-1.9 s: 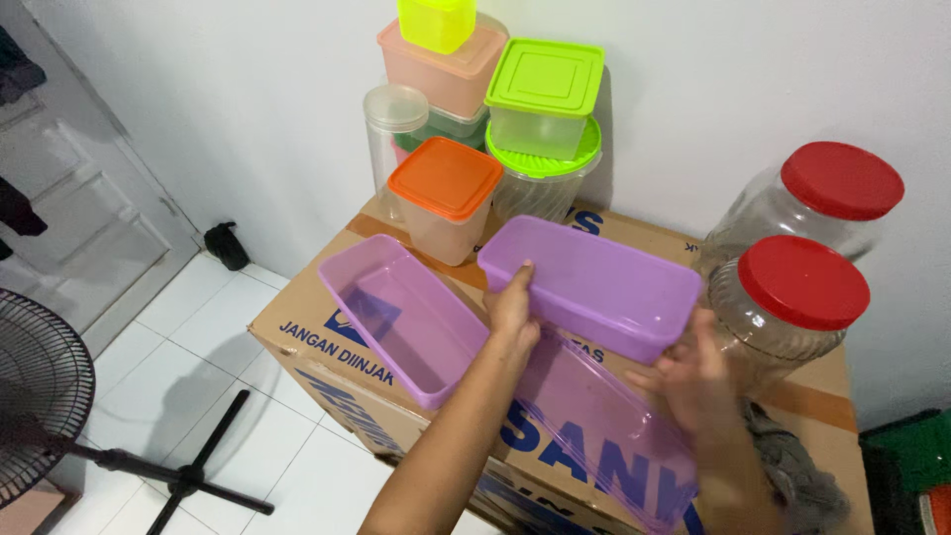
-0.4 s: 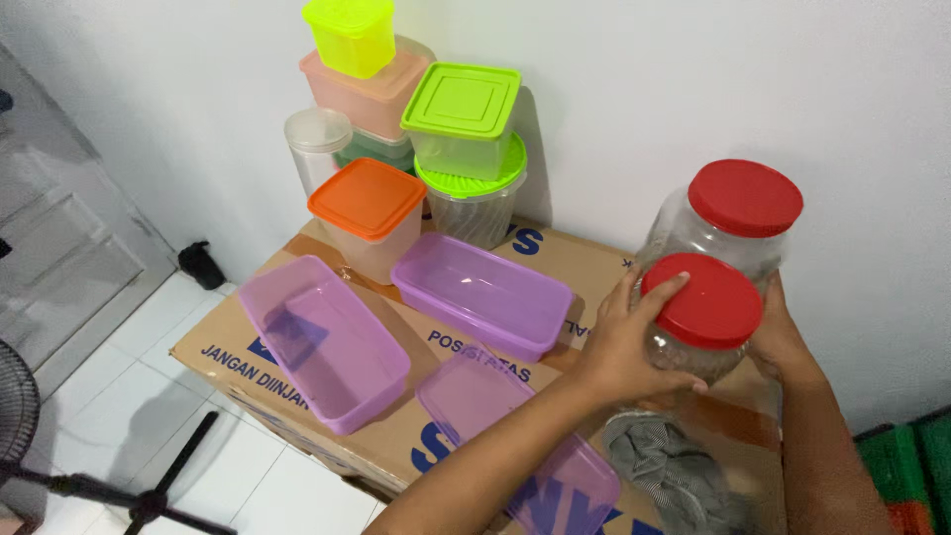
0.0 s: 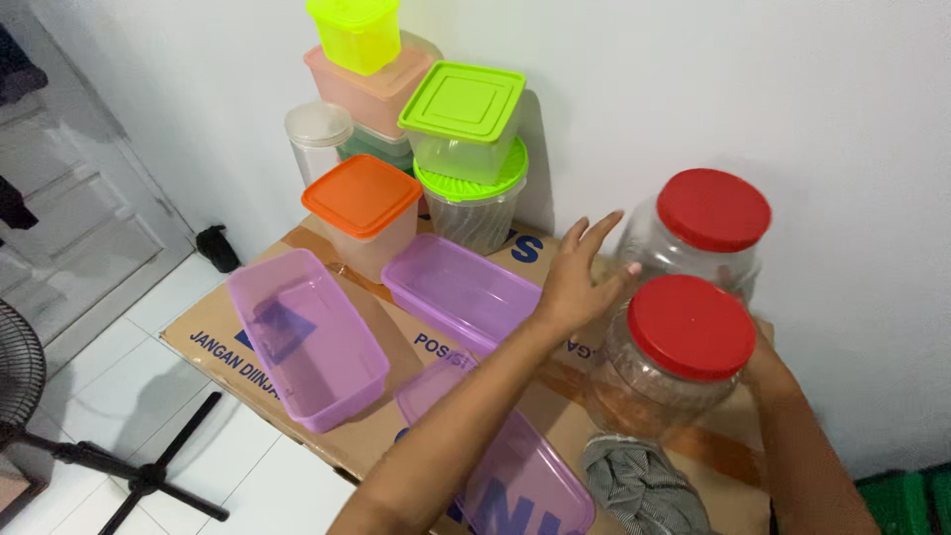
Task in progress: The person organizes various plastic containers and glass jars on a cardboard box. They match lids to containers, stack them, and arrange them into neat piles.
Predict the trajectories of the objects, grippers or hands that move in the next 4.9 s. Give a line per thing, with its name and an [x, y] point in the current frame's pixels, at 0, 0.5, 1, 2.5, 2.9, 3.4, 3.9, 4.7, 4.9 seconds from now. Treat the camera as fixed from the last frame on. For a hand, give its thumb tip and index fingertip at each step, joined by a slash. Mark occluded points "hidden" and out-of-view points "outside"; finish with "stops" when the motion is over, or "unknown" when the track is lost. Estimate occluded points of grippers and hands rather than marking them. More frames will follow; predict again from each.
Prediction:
purple rectangular container with lid: [462, 296] [462, 296] [462, 296] [477, 303] [477, 303] [472, 299] [431, 308] stops
translucent purple lid: [498, 453] [498, 453] [498, 453] [498, 453] [498, 453] [498, 453] [493, 458] [404, 364] [338, 341]
clear jar with red lid: [694, 245] [605, 222] [581, 214] stops
ribbed clear jar with red lid: [669, 361] [669, 361] [669, 361] [691, 277] [694, 266] stops
left hand: [637, 270]/[618, 209] [601, 252]/[584, 167] [579, 246]/[555, 163] [527, 404]/[543, 316] [531, 372]/[539, 318] [523, 359]/[525, 302] [456, 422]/[457, 382] [374, 379]/[323, 338] [297, 360]/[269, 336]
right hand: [685, 316]/[706, 275] [616, 273]/[632, 235] [659, 301]/[674, 253] [643, 328]/[731, 289] [642, 319]/[724, 280] [616, 365]/[645, 334] [466, 511]/[493, 398] [444, 353]/[392, 351] [395, 320]/[369, 313]

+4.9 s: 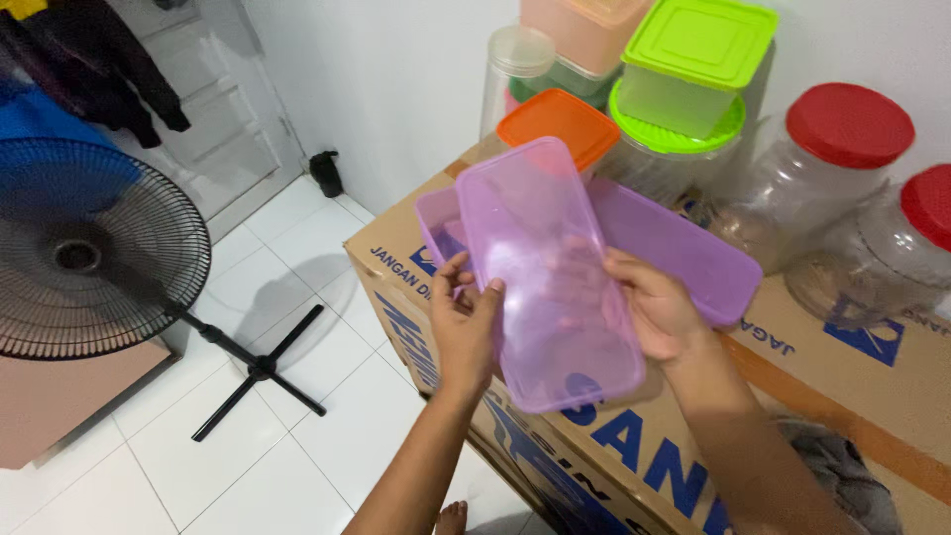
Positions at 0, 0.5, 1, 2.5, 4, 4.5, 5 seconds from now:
purple rectangular container: [444, 230] [444, 230] [437, 265] [818, 399] [829, 344] [808, 271] [863, 244]
translucent purple lid: [547, 275] [498, 259] [488, 269] [743, 379] [762, 321] [733, 252] [782, 232]
left hand: [498, 287]/[465, 260] [470, 263]/[436, 246] [465, 268]/[428, 247] [718, 228]/[728, 243] [721, 326]/[696, 313] [694, 272]/[667, 251] [694, 295]/[676, 276]
right hand: [610, 263]/[571, 253] [520, 242]/[527, 220] [518, 265]/[515, 259] [831, 270]/[787, 265] [853, 253]/[812, 260] [813, 287]/[758, 292] [837, 290]/[780, 291]

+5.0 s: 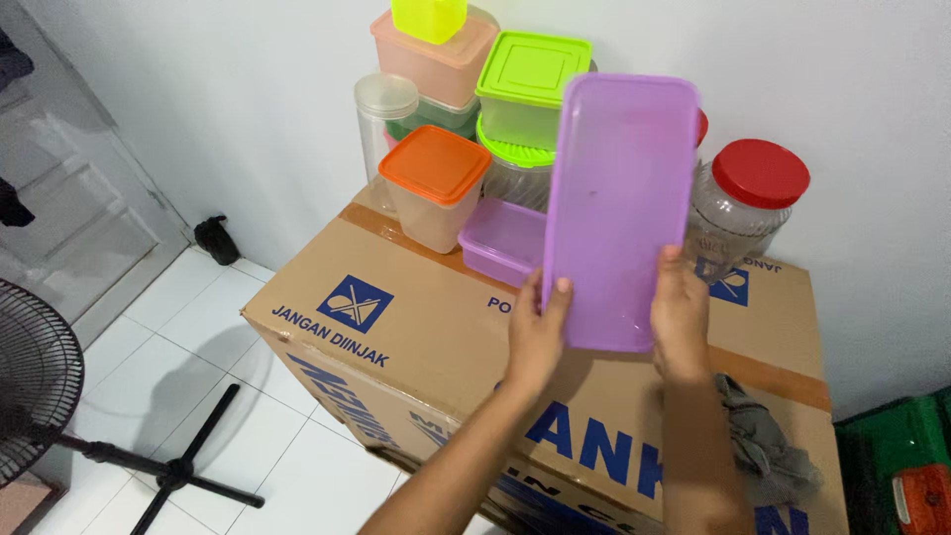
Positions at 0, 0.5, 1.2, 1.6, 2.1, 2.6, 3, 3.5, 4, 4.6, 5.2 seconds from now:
purple rectangular container: [620, 217] [600, 201] [590, 231] [592, 271] [595, 313] [586, 312] [582, 315] [494, 273] [557, 271] [587, 235] [560, 240]
translucent purple lid: [620, 211] [600, 195] [590, 225] [592, 265] [598, 310] [589, 309] [584, 311] [494, 267] [557, 265] [588, 217] [563, 224]
left hand: [565, 281]/[553, 267] [536, 288]/[532, 265] [586, 302]/[566, 277] [451, 221]/[491, 207] [468, 252]/[510, 238] [465, 261]/[505, 248] [509, 278]/[517, 262] [408, 277]/[442, 255] [477, 262]/[464, 247] [519, 207]/[505, 208] [459, 224]/[430, 227]
right hand: [671, 250]/[638, 260] [674, 273]/[635, 252] [697, 296]/[666, 275] [708, 307]/[682, 291] [592, 251]/[602, 221] [543, 231]/[554, 219] [527, 239]/[551, 194] [565, 303]/[585, 242] [666, 266]/[644, 263] [690, 222]/[678, 220] [652, 238]/[648, 232]

